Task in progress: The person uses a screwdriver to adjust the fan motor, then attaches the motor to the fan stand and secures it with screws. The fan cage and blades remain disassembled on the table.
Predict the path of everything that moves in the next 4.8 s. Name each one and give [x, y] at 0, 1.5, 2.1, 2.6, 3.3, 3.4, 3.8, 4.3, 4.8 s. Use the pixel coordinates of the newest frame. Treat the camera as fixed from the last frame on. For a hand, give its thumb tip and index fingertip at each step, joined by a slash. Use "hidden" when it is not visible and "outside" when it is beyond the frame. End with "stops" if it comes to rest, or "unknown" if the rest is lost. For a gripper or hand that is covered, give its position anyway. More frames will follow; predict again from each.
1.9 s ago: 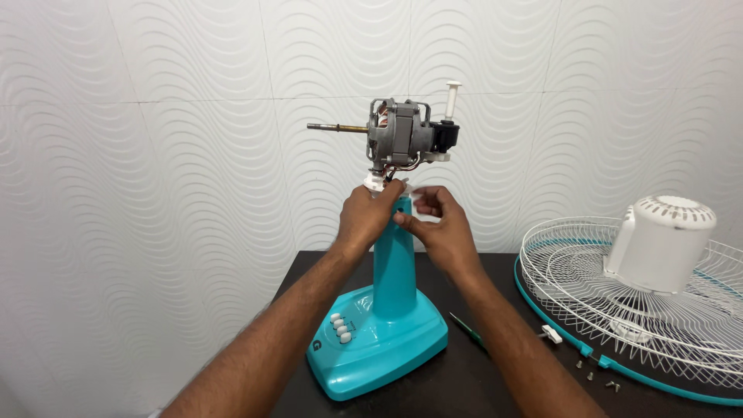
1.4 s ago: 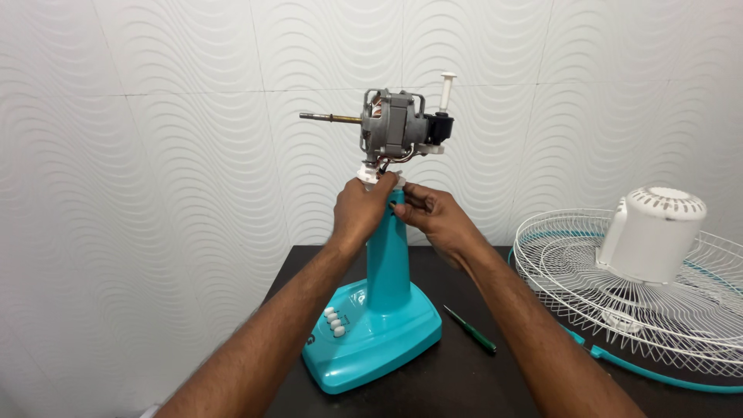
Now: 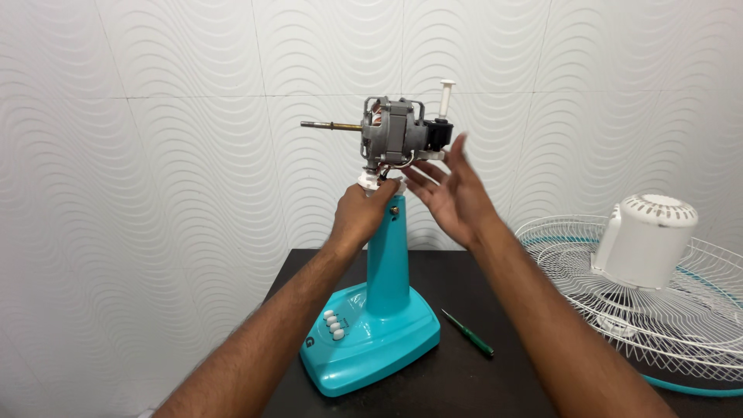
green screwdriver: [468, 333] [468, 333] [468, 333] [468, 333] [468, 333] [468, 333] [468, 333] [469, 328] [450, 258]
left hand: [394, 184]/[393, 203] [400, 212]/[391, 201] [403, 210]/[389, 201] [404, 194]/[393, 200] stops
right hand: [465, 137]/[424, 143] [455, 98]/[427, 114] [447, 97]/[423, 107] [448, 98]/[421, 114] [448, 103]/[418, 124] [453, 124]/[434, 133] [444, 221]/[453, 207] [474, 339]/[487, 339] [453, 268]/[444, 238]

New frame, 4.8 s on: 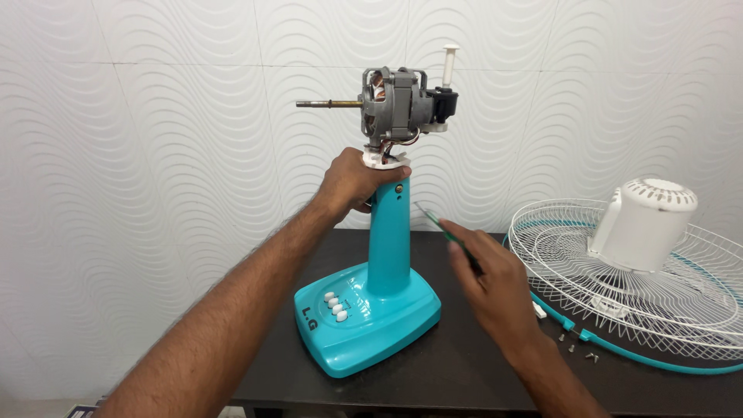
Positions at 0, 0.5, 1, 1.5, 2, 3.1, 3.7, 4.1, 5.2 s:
green screwdriver: [453, 238] [437, 216] [423, 206] [421, 208] [423, 211] [418, 200] [412, 200] [412, 197] [424, 206]
right hand: [451, 250]/[443, 220] [430, 223]/[425, 200] [429, 224]/[420, 199] [417, 220]/[416, 197] [414, 214]/[418, 202] [423, 202]/[427, 195] [417, 202]/[426, 205] [429, 220]/[424, 208] [414, 204]/[421, 200]

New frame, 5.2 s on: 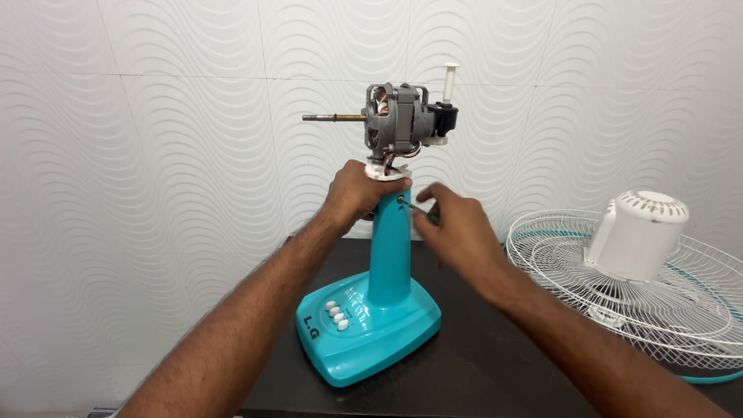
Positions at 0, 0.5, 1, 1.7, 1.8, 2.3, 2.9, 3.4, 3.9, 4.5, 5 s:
right hand: [417, 214]/[424, 210] [423, 229]/[424, 221] [424, 224]/[422, 214] [426, 221]/[425, 211] [422, 221]/[422, 212] [424, 222]/[427, 210] [422, 222]/[428, 201] [420, 217]/[428, 218] [424, 217]/[429, 212] [423, 223]/[428, 213] [444, 219]/[440, 217]

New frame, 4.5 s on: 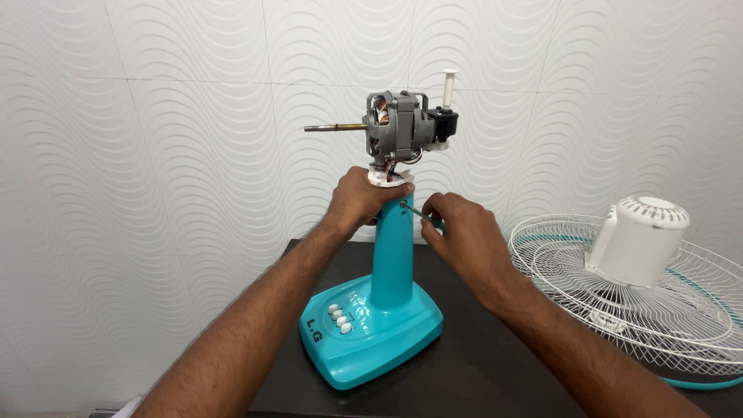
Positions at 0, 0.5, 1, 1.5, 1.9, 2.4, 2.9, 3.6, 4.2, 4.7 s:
green screwdriver: [432, 219] [445, 218] [461, 262] [482, 326] [473, 332] [477, 339] [477, 339] [477, 339] [477, 339] hidden
grey metal fan motor: [398, 127] [398, 127] [393, 124] [395, 125] [382, 122] [382, 123] [389, 127] [391, 126] [384, 127] [377, 132]
bolt with white plastic knob: hidden hidden [538, 324] [538, 324] [538, 324] [528, 327] [521, 328] [513, 323] [461, 260] [419, 234]
right hand: [425, 225]/[429, 216] [446, 222]/[442, 220] [456, 263]/[457, 251] [479, 333]/[482, 322] [471, 332]/[478, 324] [529, 337]/[522, 309] [516, 330]/[520, 322] [510, 313]/[515, 317] [468, 248]/[454, 235] [419, 225]/[409, 215]

